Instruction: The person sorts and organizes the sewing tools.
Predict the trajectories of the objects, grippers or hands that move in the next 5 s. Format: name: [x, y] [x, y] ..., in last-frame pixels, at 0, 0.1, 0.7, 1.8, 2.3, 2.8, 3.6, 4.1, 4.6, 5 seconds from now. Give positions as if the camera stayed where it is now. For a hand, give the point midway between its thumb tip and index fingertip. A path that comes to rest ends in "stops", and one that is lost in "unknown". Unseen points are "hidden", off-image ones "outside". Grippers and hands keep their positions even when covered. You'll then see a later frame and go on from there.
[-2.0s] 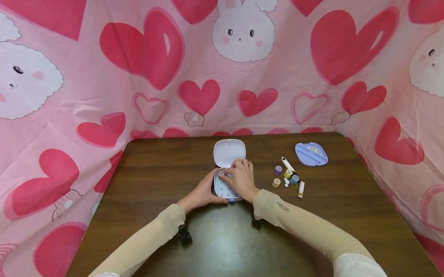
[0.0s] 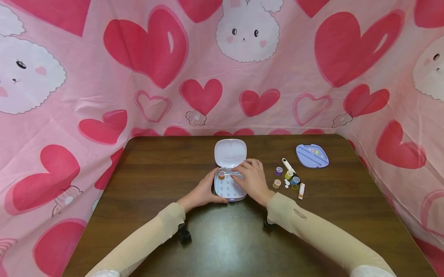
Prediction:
peach thread spool: [277, 184] [277, 184] [277, 184] [277, 184] [277, 184] [277, 184] [278, 182] [276, 182] [270, 180] [261, 178]
right hand: [231, 175] [234, 175] [253, 177] [280, 184] [280, 186] [279, 186] [280, 185] [278, 184] [272, 182] [262, 180]

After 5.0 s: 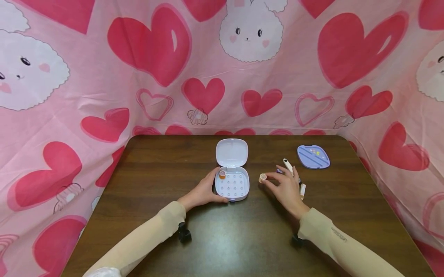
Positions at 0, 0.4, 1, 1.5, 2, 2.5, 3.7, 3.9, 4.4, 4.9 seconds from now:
peach thread spool: [262, 178] [256, 177] [244, 174] [237, 174] [234, 173] [231, 174] stops
right hand: [264, 180] [257, 178] [245, 176] [238, 175] [234, 175] [231, 175] stops

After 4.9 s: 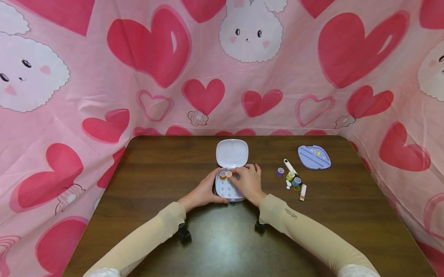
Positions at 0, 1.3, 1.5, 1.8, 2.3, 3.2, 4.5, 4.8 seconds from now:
right hand: [228, 176] [257, 178] [264, 178] [273, 181] [291, 184] [305, 183] [298, 182] [300, 182]

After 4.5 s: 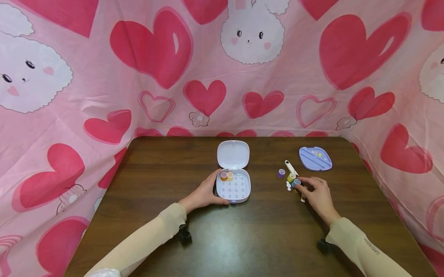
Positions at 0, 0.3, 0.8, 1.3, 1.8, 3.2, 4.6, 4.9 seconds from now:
blue thread spool: [296, 183] [298, 183] [299, 183] [294, 182] [284, 179] [261, 177] [240, 175] [238, 175]
right hand: [299, 183] [301, 183] [303, 184] [297, 182] [288, 181] [262, 177] [240, 176] [239, 176]

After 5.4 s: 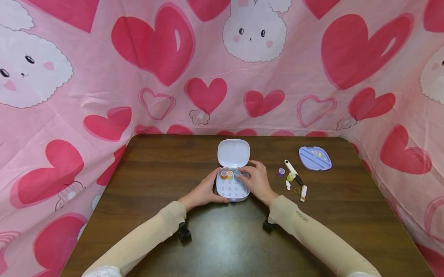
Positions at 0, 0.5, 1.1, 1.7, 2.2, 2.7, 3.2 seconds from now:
right hand: [237, 175] [237, 176] [236, 176] [235, 176] [237, 176] [246, 176] [262, 179]

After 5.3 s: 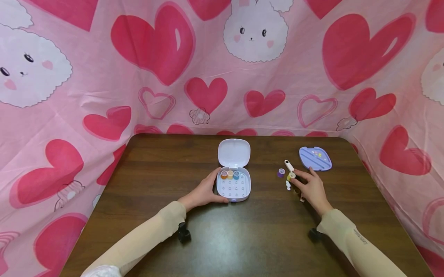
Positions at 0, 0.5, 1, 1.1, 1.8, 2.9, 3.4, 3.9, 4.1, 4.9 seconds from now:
yellow thread spool: [291, 176] [291, 175] [290, 174] [288, 174] [277, 173] [258, 172] [250, 172] [245, 173] [244, 173] [242, 174]
right hand: [294, 176] [295, 175] [293, 176] [292, 176] [280, 174] [260, 174] [252, 173] [246, 174] [245, 175] [242, 175]

